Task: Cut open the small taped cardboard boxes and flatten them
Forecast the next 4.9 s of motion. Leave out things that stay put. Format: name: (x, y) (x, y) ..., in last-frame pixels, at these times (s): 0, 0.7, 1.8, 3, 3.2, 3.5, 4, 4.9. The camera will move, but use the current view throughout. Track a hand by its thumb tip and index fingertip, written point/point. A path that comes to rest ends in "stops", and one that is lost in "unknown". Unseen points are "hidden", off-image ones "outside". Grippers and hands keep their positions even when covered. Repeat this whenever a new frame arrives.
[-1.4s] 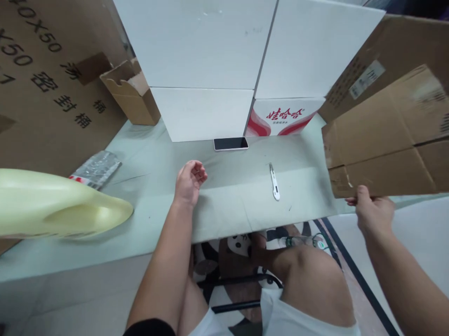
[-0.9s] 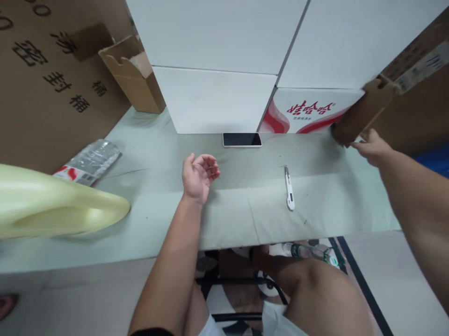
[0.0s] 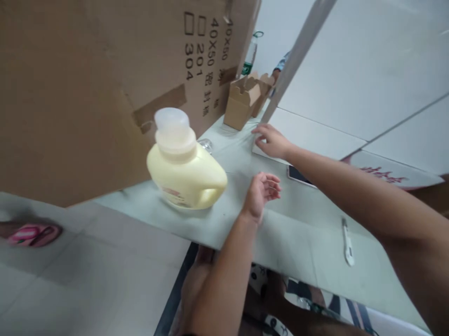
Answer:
small cardboard box with torn surface: (241, 105) (243, 131) (334, 223) (345, 206) (342, 215) (352, 221) (334, 219) (342, 220)
white utility knife: (347, 243) (347, 243) (347, 243) (347, 243) (347, 243) (347, 243) (354, 237) outside
left hand: (262, 172)/(277, 182) (260, 173)/(266, 183) (340, 192)/(313, 171) (322, 198)/(314, 207) (316, 211)/(306, 220) (341, 208)/(332, 194) (341, 220)/(341, 210) (346, 224)/(340, 211)
right hand: (258, 142)/(251, 134) (260, 143)/(257, 142) (367, 258)/(396, 241) (394, 281)/(381, 245) (408, 275)/(385, 244) (389, 267)/(366, 248) (350, 249)/(350, 236) outside/(443, 305)

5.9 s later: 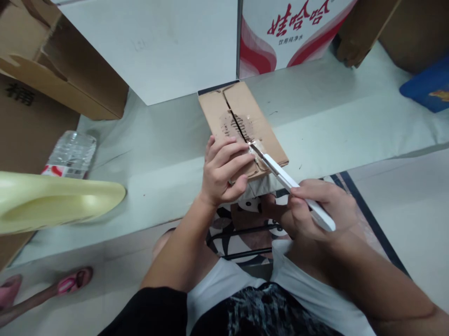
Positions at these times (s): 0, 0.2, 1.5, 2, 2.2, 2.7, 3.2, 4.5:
small cardboard box with torn surface: (242, 131) (245, 130) (245, 129) (222, 123) (206, 118) (222, 128) (242, 130) (229, 161)
white utility knife: (293, 187) (291, 187) (328, 137) (281, 147) stops
left hand: (246, 175)/(257, 158) (247, 176)/(256, 159) (250, 172)/(256, 154) (217, 152)/(225, 142) (192, 149)/(191, 137) (209, 168)/(199, 143) (210, 166)/(203, 154) (183, 143)/(183, 157)
right hand: (287, 197)/(286, 198) (281, 191)/(278, 191) (318, 157)/(323, 135) (275, 164)/(278, 146) (257, 172)/(255, 154) (255, 166)/(253, 139) (266, 155)/(282, 139) (304, 133)/(289, 142)

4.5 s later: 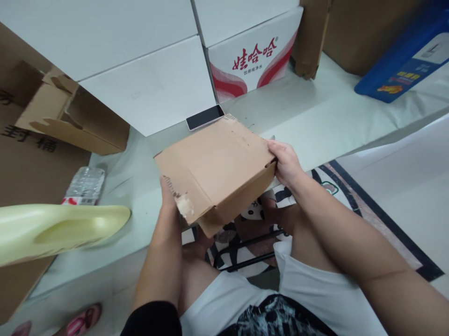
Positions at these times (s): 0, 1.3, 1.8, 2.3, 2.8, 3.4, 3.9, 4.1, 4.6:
small cardboard box with torn surface: (216, 173) outside (312, 47) stops
small cardboard box with clear tape: (77, 119) (77, 119) (77, 119) (77, 119) (86, 126) (160, 147) (206, 161) (208, 156) (220, 154)
left hand: (176, 164)/(177, 175) (148, 166)/(158, 167) (142, 167)/(154, 167) (110, 185)/(116, 185) (100, 191)/(103, 195) (61, 217)/(53, 216) (115, 168)/(137, 166) (122, 157)/(141, 155) (135, 152)/(165, 158)
right hand: (265, 141)/(260, 149) (405, 79)/(388, 99) (278, 132)/(274, 122) (169, 169)/(162, 163) (84, 148)/(80, 143) (157, 146)/(172, 146) (240, 163)/(240, 143) (236, 168)/(231, 158) (250, 163)/(249, 139)

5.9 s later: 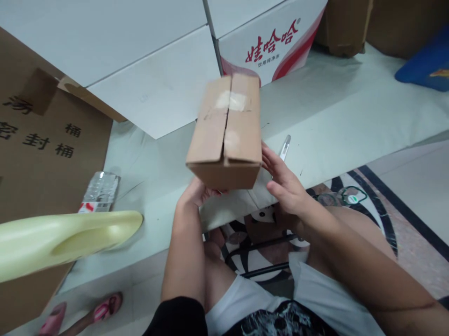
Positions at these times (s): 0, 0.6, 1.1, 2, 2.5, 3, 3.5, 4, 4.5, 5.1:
small cardboard box with clear tape: (227, 131) (228, 165) (226, 169) (228, 174) (225, 176) (229, 173) (238, 172) (241, 171) (237, 173) (233, 174)
white utility knife: (285, 149) (285, 149) (280, 162) (254, 168) (255, 171) (253, 169) (259, 177) (272, 162) (273, 167) (262, 171)
right hand: (267, 186)/(255, 147) (263, 174)/(252, 158) (279, 167)/(276, 162) (257, 183)/(239, 171) (256, 187)/(236, 174) (257, 186)/(239, 180) (274, 197)/(257, 196) (282, 173)/(267, 171) (276, 188)/(262, 171) (270, 189)/(247, 189)

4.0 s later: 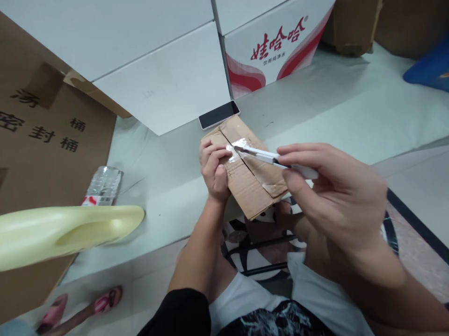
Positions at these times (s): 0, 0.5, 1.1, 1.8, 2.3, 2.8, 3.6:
white utility knife: (275, 161) (271, 167) (257, 172) (253, 171) (257, 171) (262, 176) (330, 115)
right hand: (286, 170)/(271, 167) (280, 185)/(267, 166) (273, 186)/(250, 185) (266, 185)/(244, 180) (269, 187)/(250, 179) (270, 193)/(252, 182) (317, 151)/(311, 145)

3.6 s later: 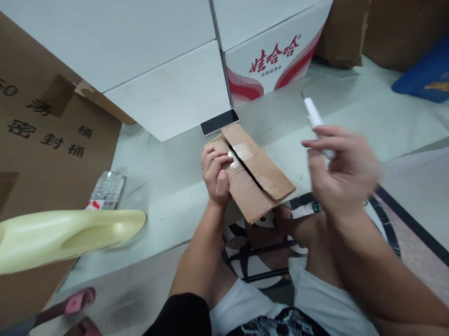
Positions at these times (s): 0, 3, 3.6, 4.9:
flattened brown cardboard box: (338, 34) (341, 21) (337, 19) (340, 34)
small cardboard box with torn surface: (349, 35) (351, 19) (349, 19) (348, 35)
small cardboard box with clear tape: (249, 173) (250, 160) (247, 161) (223, 157)
white utility knife: (317, 126) (262, 141) stops
left hand: (222, 170)/(233, 164) (221, 159)/(231, 148) (222, 157)/(231, 147) unknown
right hand: (311, 157)/(304, 151) (338, 50)/(340, 44) (327, 74)/(340, 50) (268, 177)/(255, 159)

